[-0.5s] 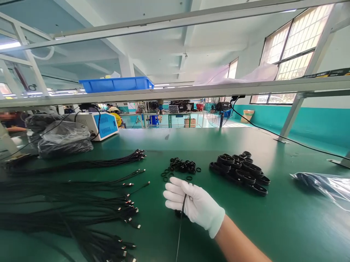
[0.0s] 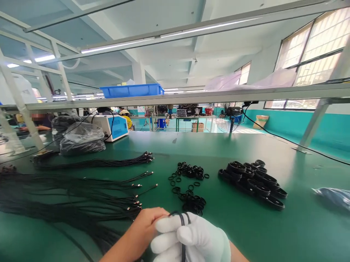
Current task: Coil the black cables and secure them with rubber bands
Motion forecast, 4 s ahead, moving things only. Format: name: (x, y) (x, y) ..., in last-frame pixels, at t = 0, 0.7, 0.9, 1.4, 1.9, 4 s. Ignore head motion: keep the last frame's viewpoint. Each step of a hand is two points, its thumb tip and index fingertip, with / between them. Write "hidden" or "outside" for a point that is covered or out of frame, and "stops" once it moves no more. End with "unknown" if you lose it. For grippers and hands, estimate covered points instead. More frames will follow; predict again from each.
black cable: (183, 231) (176, 238) (182, 232) (178, 235) (175, 232) (175, 233)
left hand: (166, 217)/(169, 229) (171, 228)/(169, 224) (162, 220)/(167, 231) (166, 240)/(165, 242) (157, 219)/(163, 227) (152, 228)/(167, 222)
right hand: (182, 239)/(165, 230) (180, 251)/(165, 253) (183, 227)/(169, 219) (168, 229)/(161, 230) (175, 221)/(162, 215) (169, 233)/(159, 240)

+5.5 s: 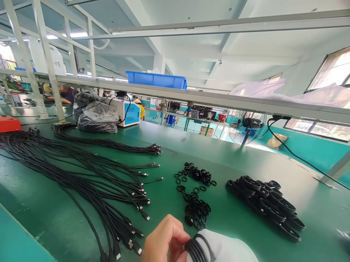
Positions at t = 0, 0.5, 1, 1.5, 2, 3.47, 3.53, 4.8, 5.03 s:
black cable: (197, 250) (198, 259) (187, 251) (181, 232) (178, 233) (208, 201) (208, 200) (193, 208) (180, 218)
black rubber band: hidden hidden hidden hidden hidden (186, 223) (185, 220) (174, 217) (178, 223)
left hand: (188, 251)/(186, 250) (187, 250)/(199, 244) (177, 233)/(190, 242) (174, 223)/(181, 210) (171, 227)/(174, 221) (179, 226)/(184, 226) (178, 222)/(182, 224) (170, 224)/(175, 221) (175, 239)/(184, 210)

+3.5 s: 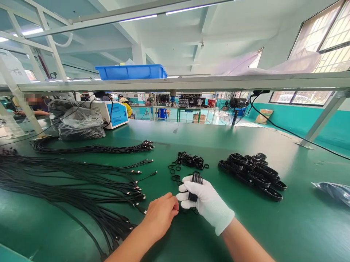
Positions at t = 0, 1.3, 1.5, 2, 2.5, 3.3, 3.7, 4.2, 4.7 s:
black cable: (195, 186) (182, 195) (173, 208) (176, 205) (180, 215) (176, 212) (169, 205) (168, 211) (168, 205)
black rubber band: (179, 207) (165, 208) (169, 213) (168, 208) (171, 209) (177, 210) (169, 203) (168, 213) (167, 203)
left hand: (173, 211)/(176, 212) (161, 216)/(166, 212) (166, 229)/(174, 199) (162, 203)/(164, 209) unknown
right hand: (184, 181)/(187, 181) (173, 206)/(170, 192) (161, 230)/(166, 190) (169, 222)/(166, 207) (179, 249)/(172, 209) (180, 222)/(160, 212) (163, 212)/(161, 198) (164, 229)/(158, 207) (173, 194)/(162, 198)

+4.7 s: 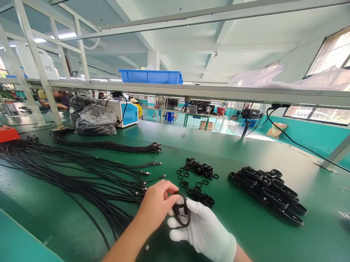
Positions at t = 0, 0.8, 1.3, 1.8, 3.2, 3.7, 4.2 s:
black cable: (181, 210) (204, 178) (286, 174) (285, 177) stops
black cable: hidden hidden hidden hidden (97, 194) (112, 196) (182, 239)
left hand: (173, 193)/(178, 193) (167, 185)/(165, 185) unknown
right hand: (187, 199)/(175, 202) (201, 184)/(202, 175) (278, 173)/(285, 171) (294, 158)/(299, 155) unknown

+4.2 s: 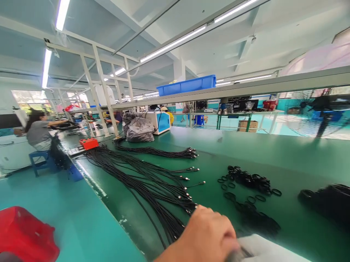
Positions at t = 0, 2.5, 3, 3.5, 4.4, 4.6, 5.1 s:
black cable: (241, 253) (274, 225) (256, 244) (260, 224) (250, 244) (245, 254) (248, 218)
right hand: (227, 247)/(228, 256) (274, 192)/(265, 196) (263, 252)/(226, 226) (264, 217)/(245, 209) (246, 240)/(225, 235) outside/(216, 253) (252, 199)/(234, 190)

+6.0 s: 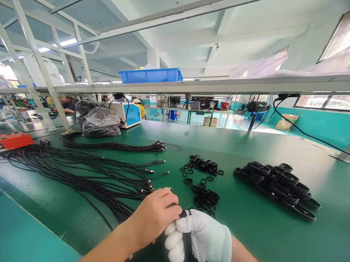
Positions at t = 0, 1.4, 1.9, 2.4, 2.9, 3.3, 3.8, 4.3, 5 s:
black cable: (186, 233) (199, 243) (202, 245) (185, 239) (183, 224) (184, 225) (182, 222) (180, 223) (186, 217)
left hand: (175, 209)/(179, 220) (184, 236)/(194, 242) (188, 235)/(202, 232) (172, 227)/(188, 229) (171, 216)/(186, 220) (178, 212)/(180, 210) (170, 216)/(183, 213) (169, 211)/(184, 211) (178, 227)/(184, 222)
right hand: (178, 223)/(168, 233) (190, 249)/(185, 242) unknown

